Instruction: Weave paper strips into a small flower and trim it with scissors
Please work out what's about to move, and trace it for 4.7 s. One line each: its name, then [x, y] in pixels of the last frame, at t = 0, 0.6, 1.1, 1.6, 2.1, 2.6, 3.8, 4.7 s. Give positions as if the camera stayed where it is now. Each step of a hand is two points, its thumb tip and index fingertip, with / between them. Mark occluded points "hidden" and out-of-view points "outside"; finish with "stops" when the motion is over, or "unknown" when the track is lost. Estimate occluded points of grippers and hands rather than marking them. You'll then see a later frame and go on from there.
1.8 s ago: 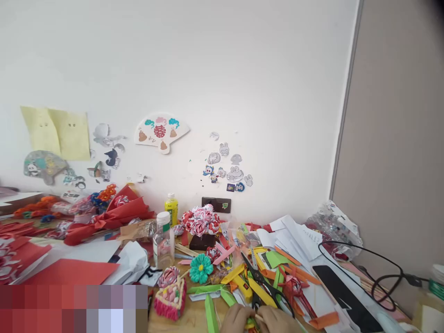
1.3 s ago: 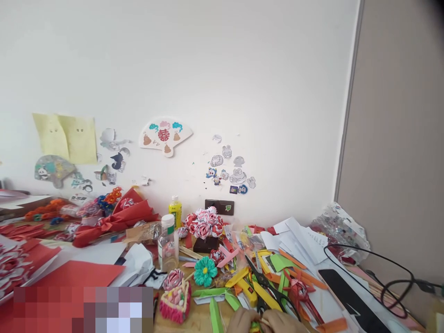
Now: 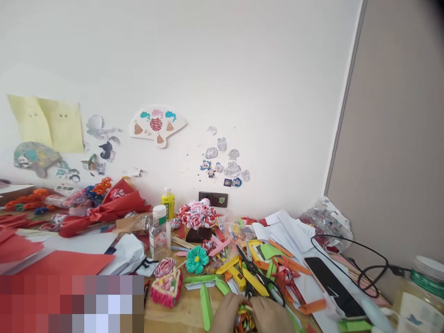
multicolored woven paper flower: [243, 320] [241, 313] [242, 304] [238, 300] [223, 283] [196, 271] [235, 289] [240, 300]
left hand: [242, 329]/[250, 307] [237, 331]/[241, 287] [242, 330]/[241, 284] [243, 317]/[239, 284] [228, 286]/[224, 271] [199, 280]/[194, 254] [233, 301]/[231, 280] [250, 317]/[242, 287]

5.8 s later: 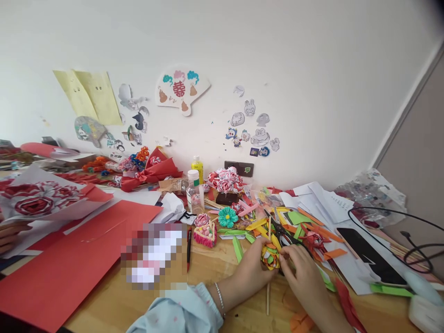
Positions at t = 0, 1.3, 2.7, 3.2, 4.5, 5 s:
left hand: [275, 271]/[274, 246] [273, 273]/[274, 246] [268, 272]/[273, 247] [269, 270]/[273, 246] [269, 265]/[270, 242] [265, 266]/[270, 244]

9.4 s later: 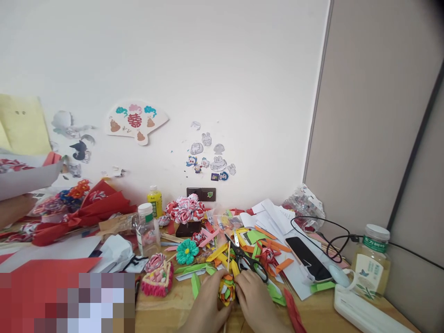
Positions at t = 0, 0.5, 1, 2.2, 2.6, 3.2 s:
multicolored woven paper flower: [226, 290] [225, 285] [226, 287] [205, 262] [203, 262] [187, 252]
black scissors: [241, 257] [241, 257] [241, 257] [245, 255] [247, 255] [227, 272]
left hand: [223, 303]/[229, 274] [226, 298]/[224, 267] [224, 297]/[228, 270] [205, 260]/[207, 257] [202, 258]/[207, 255] [184, 246]/[191, 246]
right hand: [240, 284]/[233, 288] [239, 282]/[230, 281] [242, 280]/[235, 279] [249, 268]/[251, 251] [258, 256]/[248, 251] [245, 287]/[234, 263]

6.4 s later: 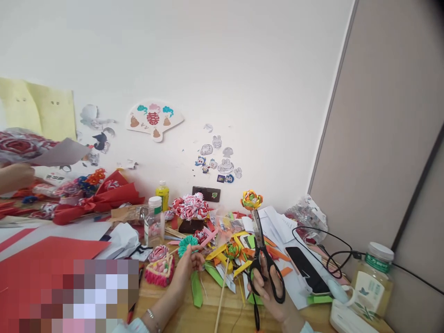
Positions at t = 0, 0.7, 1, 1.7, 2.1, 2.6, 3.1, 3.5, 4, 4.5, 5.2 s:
black scissors: hidden [233, 283] [229, 273] [223, 277] [223, 278] [224, 278] [224, 278] [226, 277] [231, 279] [227, 270] [225, 273]
left hand: [195, 243]/[202, 249] [199, 246]/[195, 236] unknown

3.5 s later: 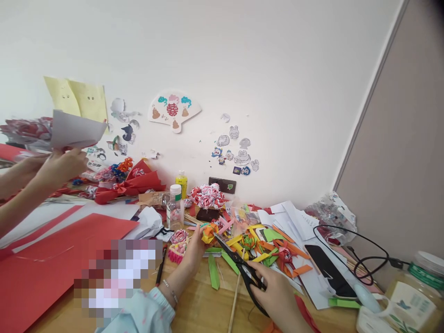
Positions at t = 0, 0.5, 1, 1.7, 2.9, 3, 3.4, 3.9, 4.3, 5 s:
left hand: [204, 224]/[214, 225] [208, 225]/[216, 229] [208, 228]/[207, 224] [212, 230]/[208, 223] [211, 230]/[208, 216] [211, 230]/[209, 216] [212, 229]/[212, 218] [212, 230]/[207, 220] [212, 231]/[207, 222] [211, 230]/[208, 225]
right hand: [256, 284]/[245, 264] [246, 278]/[245, 266] [257, 280]/[252, 257] [257, 283]/[251, 260] [260, 281]/[253, 261] [260, 280]/[253, 261] [260, 278]/[252, 258] [260, 279]/[253, 259] [259, 282]/[251, 262] [258, 285]/[252, 259]

